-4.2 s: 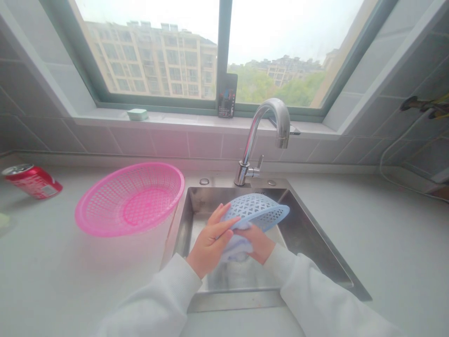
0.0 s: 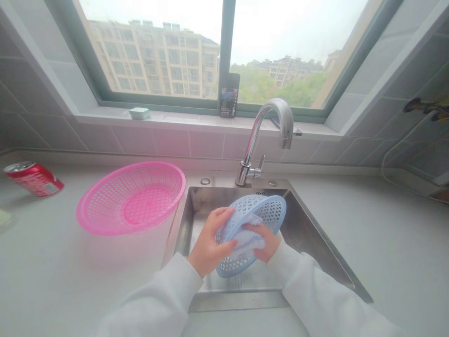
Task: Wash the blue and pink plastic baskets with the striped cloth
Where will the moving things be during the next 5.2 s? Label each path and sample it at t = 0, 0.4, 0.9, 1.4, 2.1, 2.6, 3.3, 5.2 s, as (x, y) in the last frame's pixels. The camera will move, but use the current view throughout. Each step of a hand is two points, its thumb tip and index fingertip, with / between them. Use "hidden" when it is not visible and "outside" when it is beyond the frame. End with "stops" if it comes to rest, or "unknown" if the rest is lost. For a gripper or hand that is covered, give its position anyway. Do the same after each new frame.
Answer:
blue plastic basket: (251, 232) (251, 230) (250, 226) (250, 232) (253, 234) (250, 229) (249, 240) (272, 228)
pale lavender striped cloth: (247, 238) (244, 240) (253, 229) (247, 240) (242, 243) (241, 244) (238, 246) hidden
left hand: (236, 239)/(235, 211) (238, 238)/(229, 207) (241, 244)/(232, 207) (237, 242)/(231, 209) (235, 237)/(234, 210) (236, 237)/(234, 211) (233, 233)/(231, 206) (222, 216)/(232, 216)
right hand: (234, 241)/(229, 231) (234, 229)/(228, 222) (244, 215)/(234, 218) (234, 228)/(227, 225) (230, 244)/(225, 234) unknown

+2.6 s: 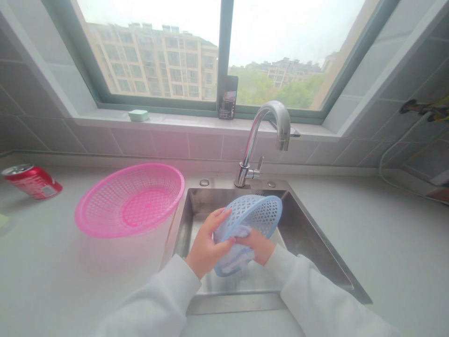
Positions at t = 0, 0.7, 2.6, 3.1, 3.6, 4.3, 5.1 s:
blue plastic basket: (249, 230) (248, 241) (270, 229) (230, 208) (221, 229) (228, 225) (223, 237)
pale lavender striped cloth: (239, 246) (237, 248) hidden (251, 270) (263, 218) (239, 245) (251, 226)
left hand: (234, 238)/(233, 212) (231, 235)/(229, 207) (221, 218)/(231, 217) (199, 209)/(203, 197) (225, 230)/(223, 217) (231, 243)/(233, 243) (226, 249)/(230, 247)

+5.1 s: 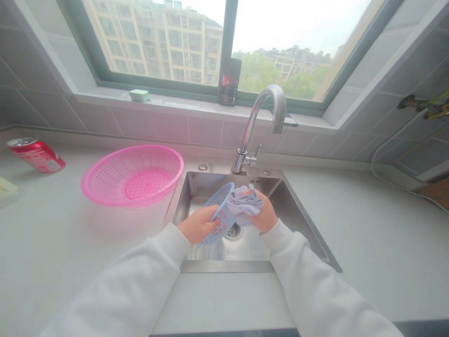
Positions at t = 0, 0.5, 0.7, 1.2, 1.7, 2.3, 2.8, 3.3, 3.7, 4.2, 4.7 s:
pale lavender striped cloth: (244, 204) (241, 209) (255, 194) (250, 200) (250, 200) (245, 206) (248, 204) (251, 201) (256, 198) stops
left hand: (221, 223)/(225, 222) (221, 224)/(225, 223) (222, 228)/(226, 227) (218, 221)/(221, 217) (222, 218)/(216, 216) (220, 218)/(215, 217) stops
right hand: (239, 205)/(240, 201) (238, 208)/(238, 203) (250, 195)/(250, 191) (244, 202)/(246, 197) (244, 201)/(246, 194) (240, 206)/(240, 201) (243, 203)/(243, 198) (245, 200)/(247, 195) (249, 196)/(252, 191) stops

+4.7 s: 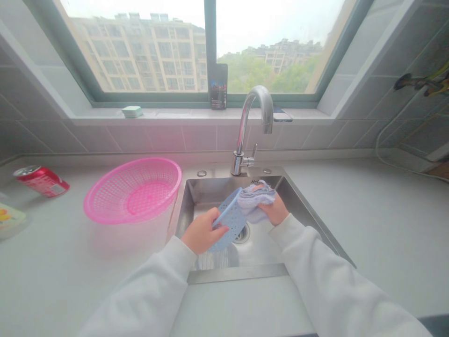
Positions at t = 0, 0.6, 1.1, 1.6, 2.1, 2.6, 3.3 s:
pale lavender striped cloth: (255, 200) (241, 215) (251, 208) (261, 195) (252, 204) (253, 203) (255, 201)
left hand: (224, 227)/(216, 227) (222, 226)/(214, 226) (222, 228)/(213, 227) (222, 218)/(228, 217) (221, 211)/(217, 220) stops
right hand: (249, 200)/(250, 195) (237, 218)/(237, 212) (244, 207)/(246, 201) (257, 194)/(258, 188) (248, 203)/(249, 198) (247, 203)/(249, 198) (248, 201)/(251, 195)

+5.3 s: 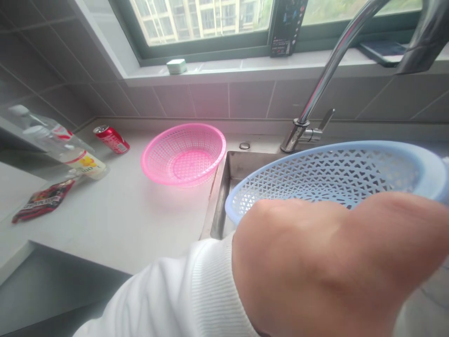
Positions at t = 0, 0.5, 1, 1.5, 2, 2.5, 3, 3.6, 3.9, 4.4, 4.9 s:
blue plastic basket: (337, 192) (319, 199) (309, 203) (266, 204) (265, 201) (264, 200) (264, 201) (262, 202) (267, 201) (268, 203) (274, 203)
pale lavender striped cloth: hidden hidden (420, 210) (295, 205) (303, 193) (306, 190) (302, 194) (289, 207) (310, 188) (315, 187) (321, 187)

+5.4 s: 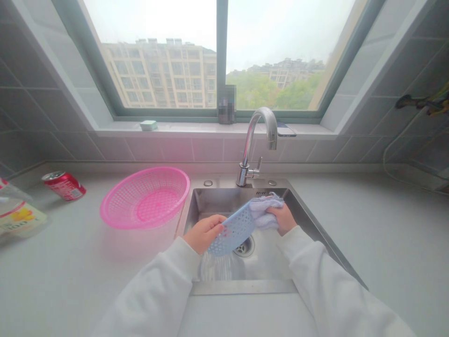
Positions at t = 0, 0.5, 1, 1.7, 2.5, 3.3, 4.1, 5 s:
blue plastic basket: (232, 229) (225, 235) (227, 232) (226, 231) (227, 228) (234, 226) (227, 231) (228, 228)
pale lavender striped cloth: (266, 211) (246, 228) (248, 225) (250, 223) (250, 222) (270, 211) (255, 220) (259, 214)
left hand: (225, 226)/(229, 228) (226, 220)/(220, 228) (223, 218)/(217, 228) (222, 218)/(216, 228) (223, 218)/(216, 227) (227, 226)/(231, 227) (222, 217)/(215, 226) (220, 215)/(212, 226)
right hand: (262, 206)/(263, 201) (244, 226)/(244, 220) (246, 222)/(246, 215) (247, 221)/(248, 214) (246, 221)/(248, 215) (264, 206)/(266, 202) (251, 218)/(251, 210) (253, 214)/(254, 207)

